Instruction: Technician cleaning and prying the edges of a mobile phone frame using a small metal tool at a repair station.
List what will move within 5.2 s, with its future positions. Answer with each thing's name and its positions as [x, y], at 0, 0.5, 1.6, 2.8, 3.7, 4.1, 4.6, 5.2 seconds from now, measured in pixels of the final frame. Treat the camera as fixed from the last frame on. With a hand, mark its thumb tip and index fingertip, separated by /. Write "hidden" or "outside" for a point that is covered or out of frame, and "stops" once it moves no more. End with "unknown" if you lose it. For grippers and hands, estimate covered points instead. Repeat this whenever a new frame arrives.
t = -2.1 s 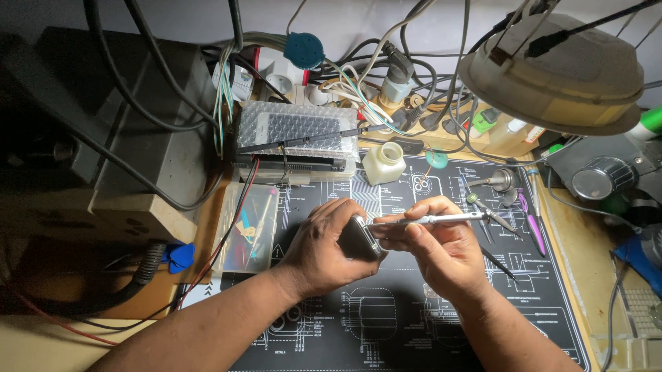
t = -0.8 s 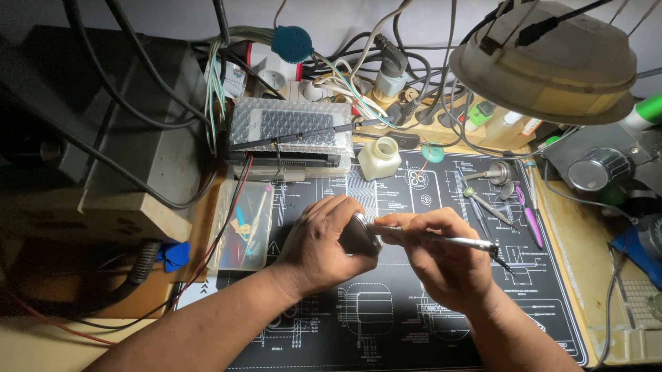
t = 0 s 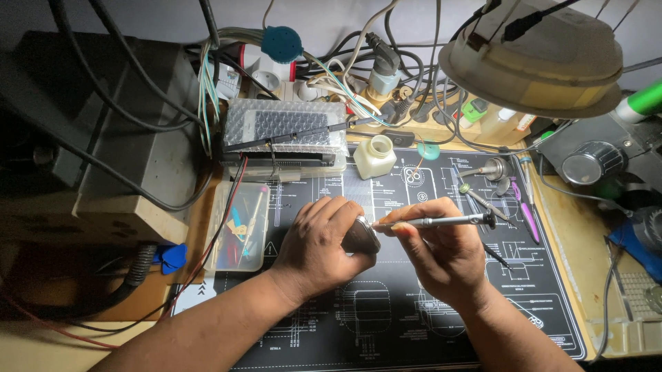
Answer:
black smartphone: [360, 237] [358, 234] [350, 236] [347, 244] stops
silver precision screwdriver: [434, 221] [435, 226] [416, 195] [423, 215] [423, 214] [422, 215] [422, 219] [420, 221]
left hand: [368, 247]/[354, 228] [366, 243]/[351, 228] [363, 254]/[349, 219] [348, 266]/[351, 231] stops
right hand: [401, 231]/[399, 221] [402, 230]/[403, 223] [424, 192]/[451, 160] [415, 218]/[412, 219] [413, 219]/[412, 214] [412, 218]/[410, 216] [415, 213]/[420, 227] [404, 221]/[414, 225]

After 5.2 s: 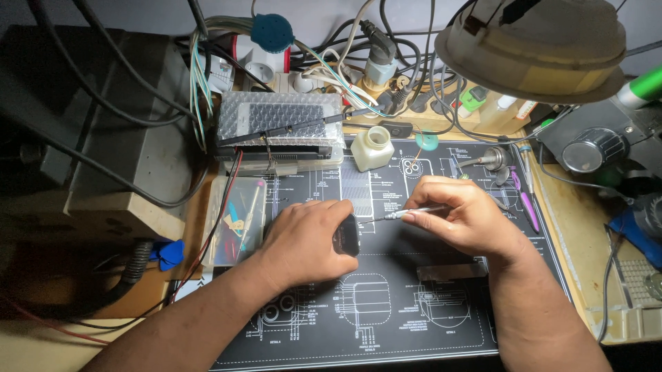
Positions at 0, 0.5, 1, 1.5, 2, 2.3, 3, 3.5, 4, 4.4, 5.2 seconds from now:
black smartphone: [344, 237] [345, 236] [344, 236] [344, 237] [321, 209] [246, 193] [237, 212] [229, 230] stops
silver precision screwdriver: [419, 212] [422, 213] [420, 214] [421, 214] [460, 181] [468, 180] [452, 190] [474, 206] stops
bubble wrap pouch: [280, 119] [280, 119] [280, 119] [280, 119] [280, 119] [280, 119] [280, 119] [280, 119] [280, 119] [290, 119] [343, 200]
long thin black probe: [283, 129] [283, 129] [283, 129] [283, 129] [283, 129] [283, 129] [283, 129] [287, 119] [287, 108] [285, 104] [281, 107]
left hand: [348, 258]/[349, 224] [349, 258]/[349, 225] [348, 257]/[349, 223] [349, 256]/[349, 223] [342, 217]/[338, 189] [282, 205]/[258, 185] [287, 162]/[279, 153] [258, 131]/[248, 122] [262, 125]/[258, 122] [272, 135]/[277, 118] [318, 165]/[319, 191]
right hand: [402, 212]/[413, 216] [402, 212]/[410, 218] [400, 217]/[409, 218] [404, 210]/[413, 224] [444, 178]/[437, 179] [453, 178]/[449, 175] [452, 182]/[455, 175] [394, 196]/[395, 189] [397, 198]/[397, 192] [399, 199]/[398, 193] [405, 204]/[388, 167]

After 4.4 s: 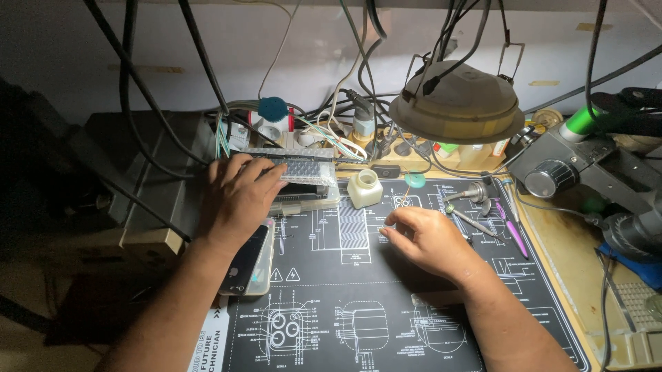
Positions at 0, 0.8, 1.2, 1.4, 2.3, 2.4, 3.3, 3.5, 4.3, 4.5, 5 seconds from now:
bubble wrap pouch: [293, 167] [339, 232] [382, 230] [386, 229] [434, 188] [417, 180] [353, 208] [315, 184] [298, 171] stops
white smartphone: hidden hidden hidden [362, 262] [367, 273] [368, 274] [364, 277] [338, 279] [355, 262] [358, 257] [362, 256]
left hand: [279, 181]/[283, 167] [316, 204]/[319, 226] [338, 227]/[367, 237] [340, 230]/[364, 242] [329, 278]/[355, 263] [335, 290]/[359, 264] [349, 307]/[362, 264] [317, 310]/[339, 271] [345, 288]/[349, 247] [348, 284]/[354, 233] [359, 286]/[366, 229]
right hand: [388, 230]/[389, 225] [391, 233]/[376, 203] [427, 205]/[428, 211] [429, 199]/[427, 208] [473, 182]/[468, 170] [457, 189]/[457, 168] [401, 194]/[395, 181] [357, 187]/[355, 164] [407, 249]/[405, 249] [406, 240]/[402, 247] [401, 246]/[387, 243]

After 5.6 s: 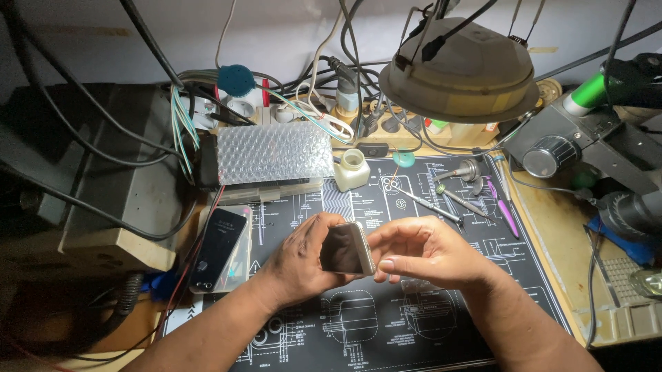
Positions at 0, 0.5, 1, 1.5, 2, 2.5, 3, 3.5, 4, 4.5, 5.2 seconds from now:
silver precision screwdriver: [428, 205] [428, 205] [422, 202] [417, 200] [407, 243] [414, 243] [412, 245] [406, 247] [400, 248] stops
white smartphone: [344, 249] [336, 257] [338, 252] [327, 241] [326, 243] [328, 247] stops
left hand: [358, 275]/[347, 229] [343, 269]/[333, 245] [336, 275]/[336, 234] [342, 266]/[335, 214] [333, 270]/[337, 221] [336, 275]/[335, 226] stops
right hand: [381, 268]/[365, 251] [414, 220]/[403, 212] [431, 202]/[427, 199] [423, 202]/[424, 202] [391, 249]/[376, 248] [388, 248]/[375, 246] [390, 249]/[377, 248] [387, 250]/[387, 260] [381, 255]/[385, 256] stops

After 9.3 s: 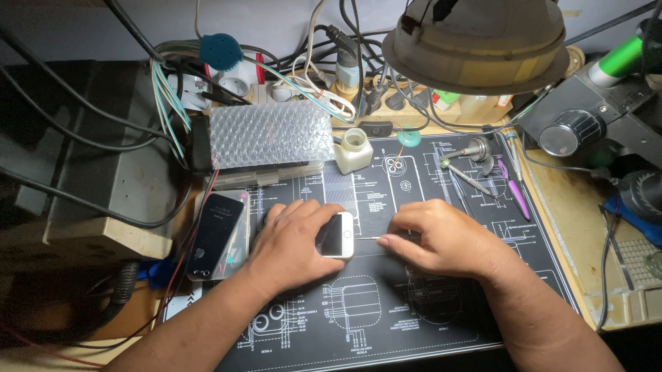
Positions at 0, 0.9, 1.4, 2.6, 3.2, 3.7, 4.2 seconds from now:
silver precision screwdriver: [403, 237] [403, 236] [406, 238] [406, 230] [457, 174] [447, 188] [447, 188]
white smartphone: [332, 236] [331, 235] [329, 237] [329, 234] [312, 212] [317, 230] [315, 234]
left hand: [340, 264]/[342, 211] [359, 270]/[340, 213] [357, 269]/[341, 217] [358, 267]/[340, 213] [332, 224]/[307, 204] [301, 189]/[317, 172] [290, 185]/[345, 197]
right hand: [385, 238]/[393, 242] [386, 240]/[394, 239] [387, 244]/[394, 239] [393, 235]/[396, 230] [451, 178]/[452, 171] [471, 171]/[468, 174] [449, 280]/[449, 261]

